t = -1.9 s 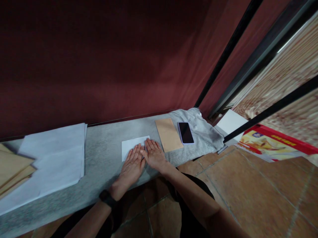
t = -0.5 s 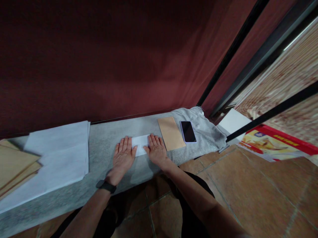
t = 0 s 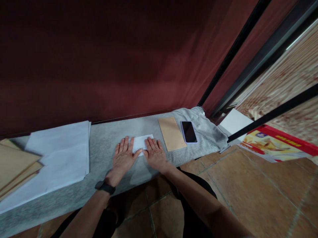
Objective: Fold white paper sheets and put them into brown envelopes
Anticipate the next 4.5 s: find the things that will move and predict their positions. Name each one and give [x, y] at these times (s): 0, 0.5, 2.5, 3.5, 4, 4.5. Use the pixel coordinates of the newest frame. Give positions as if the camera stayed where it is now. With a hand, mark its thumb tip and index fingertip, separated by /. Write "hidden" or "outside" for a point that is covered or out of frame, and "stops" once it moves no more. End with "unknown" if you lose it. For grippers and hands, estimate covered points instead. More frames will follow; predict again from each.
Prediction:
left hand: [139, 150]/[132, 139] [131, 147]/[130, 139] unknown
right hand: [143, 152]/[146, 141] [149, 149]/[152, 139] [153, 147]/[151, 139] [148, 145]/[147, 138] [145, 152]/[144, 143] [142, 170]/[145, 155]

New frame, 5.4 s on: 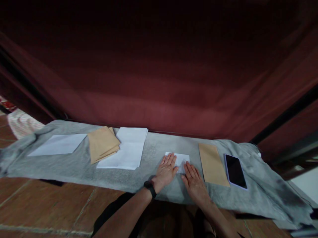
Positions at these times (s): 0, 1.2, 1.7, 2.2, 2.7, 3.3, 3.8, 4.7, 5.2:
folded white paper sheet: [177, 162] [177, 163] [178, 162] [178, 161] [179, 162] [175, 162] [173, 150] [179, 165] [180, 163]
left hand: [177, 169]/[176, 157] [181, 188]/[180, 172] [180, 189]/[179, 173] [177, 167]/[178, 158] [175, 161]/[173, 152] [185, 173]/[182, 159] [168, 145]/[170, 145] [169, 163]/[169, 154] [178, 169]/[177, 158]
right hand: [184, 177]/[184, 167] [183, 171]/[186, 161] [184, 170]/[186, 161] [180, 166]/[181, 158] [186, 164]/[189, 156] [188, 159]/[185, 156] [187, 156]/[184, 156] [192, 163]/[191, 159] [181, 163]/[180, 157]

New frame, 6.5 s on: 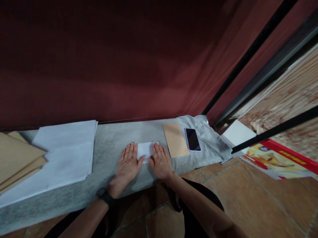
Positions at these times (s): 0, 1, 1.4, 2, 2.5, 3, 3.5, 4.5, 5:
left hand: [142, 157]/[136, 146] [149, 177]/[149, 161] [151, 183]/[147, 166] [151, 182]/[149, 165] [147, 178]/[144, 160] [141, 170]/[135, 155] [141, 167]/[139, 153] [139, 165]/[137, 152] [144, 160]/[146, 147]
right hand: [148, 160]/[152, 147] [152, 162]/[149, 155] [139, 166]/[135, 160] [138, 156]/[137, 148] [145, 157]/[144, 147] [150, 157]/[151, 146] [149, 160]/[148, 148] [149, 168]/[156, 153] [144, 159]/[146, 148]

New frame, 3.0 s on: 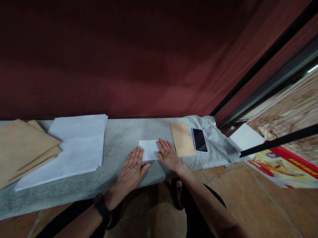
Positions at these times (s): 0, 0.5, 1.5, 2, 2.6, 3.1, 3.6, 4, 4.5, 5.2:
left hand: [148, 166]/[143, 150] [148, 163]/[147, 149] [146, 161]/[144, 148] [150, 156]/[153, 144] [151, 153]/[146, 141] [152, 154]/[147, 142] [149, 153]/[143, 141] [149, 158]/[146, 144] [155, 174]/[156, 159] [146, 166]/[143, 152]
right hand: [156, 154]/[157, 143] [156, 157]/[156, 145] [156, 164]/[162, 150] [151, 155]/[153, 145] [154, 154]/[162, 142] [151, 163]/[155, 149] [155, 166]/[161, 151] [156, 166]/[162, 151] [154, 166]/[155, 153] [156, 166]/[161, 153]

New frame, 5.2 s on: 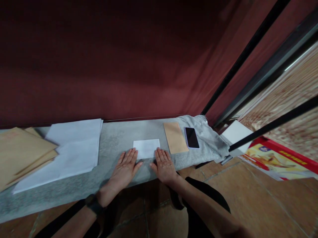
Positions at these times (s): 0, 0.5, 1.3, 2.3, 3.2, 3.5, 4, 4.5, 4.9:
left hand: [140, 164]/[138, 152] [145, 155]/[145, 145] [147, 155]/[142, 143] [144, 156]/[140, 143] [141, 153]/[137, 142] [141, 152]/[136, 141] [150, 164]/[149, 150] [147, 164]/[147, 150] [146, 166]/[148, 153]
right hand: [150, 164]/[155, 151] [146, 153]/[149, 145] [149, 152]/[155, 142] [153, 151]/[156, 142] [147, 158]/[151, 147] [151, 157]/[155, 145] [153, 156]/[156, 145] [153, 156]/[155, 146] [147, 164]/[149, 151]

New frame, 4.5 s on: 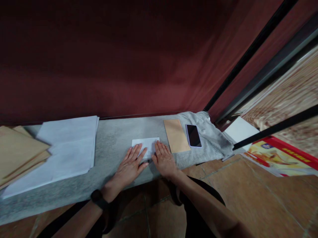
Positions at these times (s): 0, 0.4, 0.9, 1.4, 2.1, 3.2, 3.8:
left hand: [147, 165]/[146, 150] [146, 166]/[148, 152] [148, 167]/[149, 153] [147, 165]/[148, 152] [138, 148]/[138, 139] [138, 156]/[140, 155] [143, 156]/[144, 145]
right hand: [152, 156]/[155, 145] [146, 164]/[149, 151] [149, 162]/[153, 148] [151, 156]/[154, 144] [150, 155]/[155, 143] [164, 140]/[160, 133] [146, 152]/[148, 142]

